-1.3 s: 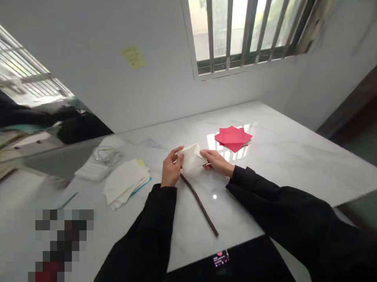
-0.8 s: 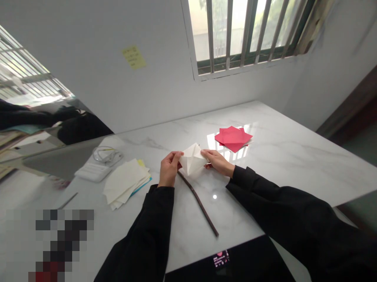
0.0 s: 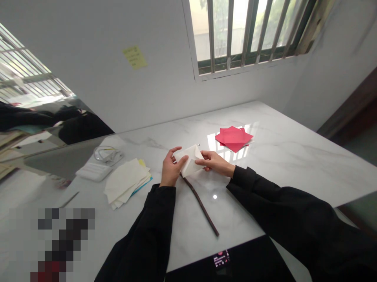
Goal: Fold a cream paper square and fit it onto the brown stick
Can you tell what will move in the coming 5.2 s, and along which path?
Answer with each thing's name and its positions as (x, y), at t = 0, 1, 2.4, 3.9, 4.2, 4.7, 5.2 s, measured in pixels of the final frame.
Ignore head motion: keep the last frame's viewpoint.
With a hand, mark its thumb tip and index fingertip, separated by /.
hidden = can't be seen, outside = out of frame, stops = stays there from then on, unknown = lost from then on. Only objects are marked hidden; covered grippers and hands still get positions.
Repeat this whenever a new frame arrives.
folded cream paper square: (191, 160) (194, 155) (190, 157) (196, 163) (197, 162) (197, 152) (195, 150)
left hand: (189, 156)/(181, 148) (197, 161)/(191, 149) (186, 152)/(190, 154) (199, 164)/(197, 159) (198, 165)/(196, 156) (197, 161)/(191, 150) (196, 159)/(184, 148)
right hand: (195, 161)/(193, 159) (198, 158)/(199, 156) (196, 156)/(197, 160) (196, 157)/(198, 157) (197, 157)/(198, 156) (202, 149)/(204, 150) (201, 150)/(202, 151)

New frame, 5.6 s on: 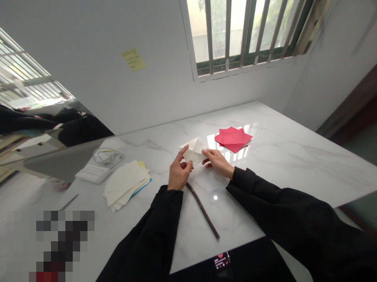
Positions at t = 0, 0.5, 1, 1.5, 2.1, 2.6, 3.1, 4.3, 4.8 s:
folded cream paper square: (194, 151) (190, 152) (190, 152) (190, 152) (188, 155) (188, 155) (190, 156) (196, 161) (195, 161)
left hand: (193, 161)/(187, 145) (190, 158)/(186, 150) (190, 156)/(183, 147) (191, 157)/(185, 146) (189, 155)/(186, 153) (187, 155)/(185, 153) (190, 155)/(188, 155) (197, 159)/(193, 157) (197, 160)/(185, 145)
right hand: (200, 149)/(200, 156) (200, 151)/(205, 163) (199, 153)/(203, 164) (198, 157)/(204, 163) (195, 159)/(202, 167) (194, 163)/(198, 169) (194, 159)/(202, 165) (195, 163)/(197, 164) (195, 158)/(197, 162)

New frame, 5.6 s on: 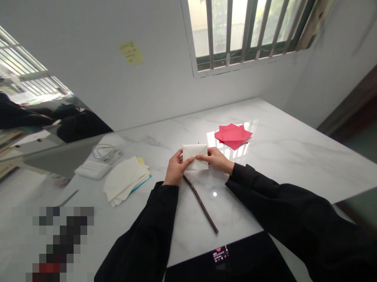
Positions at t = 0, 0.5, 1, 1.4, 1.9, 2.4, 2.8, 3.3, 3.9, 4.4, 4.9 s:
folded cream paper square: (195, 157) (173, 150) (171, 151) (176, 152) (185, 154) (191, 157) (192, 156) (195, 155) stops
small metal thumbtack: hidden (192, 149) (191, 150) hidden hidden hidden (198, 152) (195, 157) (196, 157) (195, 157) hidden
left hand: (195, 157)/(191, 149) (173, 151)/(168, 146) (171, 151)/(166, 146) (175, 152)/(170, 147) (186, 154)/(180, 147) (191, 156)/(189, 152) (193, 155)/(191, 153) (196, 155)/(195, 152) (197, 155)/(196, 152) stops
right hand: (195, 157)/(196, 159) (206, 148)/(206, 147) (194, 150)/(193, 148) (192, 147)/(192, 146) (202, 149)/(205, 150) (206, 144)/(208, 143) (199, 152)/(200, 152) (197, 156)/(197, 157) stops

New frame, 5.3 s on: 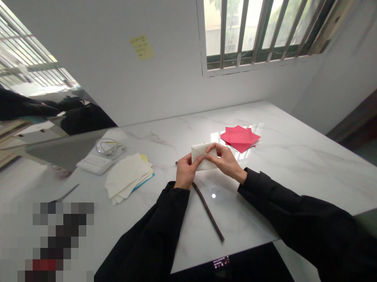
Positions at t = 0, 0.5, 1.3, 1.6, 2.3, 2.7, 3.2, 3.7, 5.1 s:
folded cream paper square: (204, 156) (205, 156) (205, 155) (205, 154) (204, 154) (207, 155) (210, 149) (210, 151) (209, 162)
brown stick: (204, 201) (204, 201) (204, 201) (204, 201) (204, 201) (204, 201) (204, 201) (217, 196) (214, 216)
left hand: (205, 155)/(204, 152) (205, 155)/(203, 153) (203, 154)/(203, 152) (205, 158)/(201, 151) (204, 156)/(200, 151) (200, 152)/(198, 150) (168, 168)/(177, 158) (182, 165)/(182, 163) (202, 166)/(202, 159)
right hand: (204, 155)/(207, 153) (204, 156)/(208, 143) (205, 155)/(209, 147) (205, 152)/(208, 147) (203, 156)/(203, 154) (205, 155)/(205, 153) (212, 149)/(211, 146) (210, 151)/(209, 149) (211, 162)/(205, 162)

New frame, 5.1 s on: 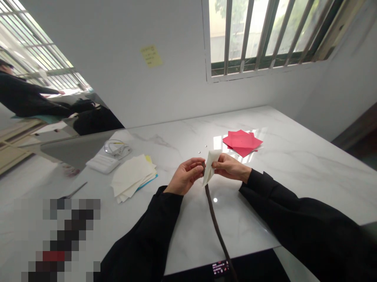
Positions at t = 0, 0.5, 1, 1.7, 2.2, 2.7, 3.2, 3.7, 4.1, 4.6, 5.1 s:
folded cream paper square: (210, 165) (213, 174) (212, 173) (210, 170) (206, 167) (190, 155) (190, 144) (194, 142) stops
brown stick: (213, 218) (204, 218) (203, 220) (204, 221) (208, 228) (219, 210) (216, 193) stops
small metal thumbtack: hidden hidden hidden hidden hidden (190, 153) (190, 143) (195, 142) stops
left hand: (204, 168)/(204, 162) (207, 171)/(206, 165) (208, 171)/(207, 167) (206, 170)/(205, 167) (204, 167)/(204, 161) (189, 156)/(188, 153) (188, 156)/(186, 151) (203, 162)/(200, 156) (205, 163)/(201, 157) stops
right hand: (212, 165)/(207, 165) (212, 171)/(212, 170) (211, 171)/(208, 169) (209, 170)/(206, 167) (207, 166)/(202, 160) (209, 152)/(206, 160) (200, 174)/(200, 180) (208, 151)/(211, 154) (214, 145)/(214, 162) (212, 146)/(209, 166) (214, 145)/(210, 159)

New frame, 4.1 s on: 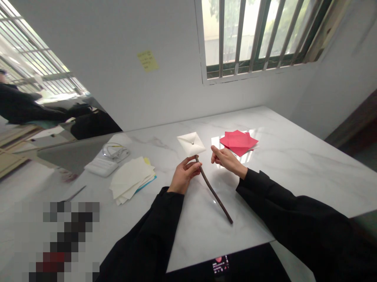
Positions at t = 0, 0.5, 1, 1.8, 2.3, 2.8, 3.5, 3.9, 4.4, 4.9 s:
folded cream paper square: (192, 143) (193, 145) (193, 144) (192, 144) (195, 145) (194, 145) (195, 144) (203, 148) (202, 147) (199, 145)
brown stick: (212, 190) (212, 190) (212, 191) (213, 190) (213, 193) (213, 193) (212, 195) (209, 204) (208, 202) (209, 198)
small metal thumbtack: (193, 143) (194, 144) (193, 144) (193, 144) (196, 145) (196, 144) (197, 145) (204, 147) (202, 146) (200, 145)
left hand: (203, 163)/(199, 158) (203, 164)/(199, 159) (204, 164)/(199, 158) (203, 163)/(198, 158) (205, 165)/(201, 159) (204, 164)/(200, 159) (204, 166)/(201, 160) (207, 169)/(205, 163) (206, 168)/(203, 162) (205, 166)/(202, 160)
right hand: (211, 145)/(211, 162) (209, 147)/(207, 166) (210, 146)/(207, 160) (209, 145)/(216, 164) (213, 143)/(208, 151) (214, 143)/(210, 152) (216, 142)/(212, 144) (217, 141)/(222, 158) (217, 141)/(216, 152) (213, 145)/(214, 160)

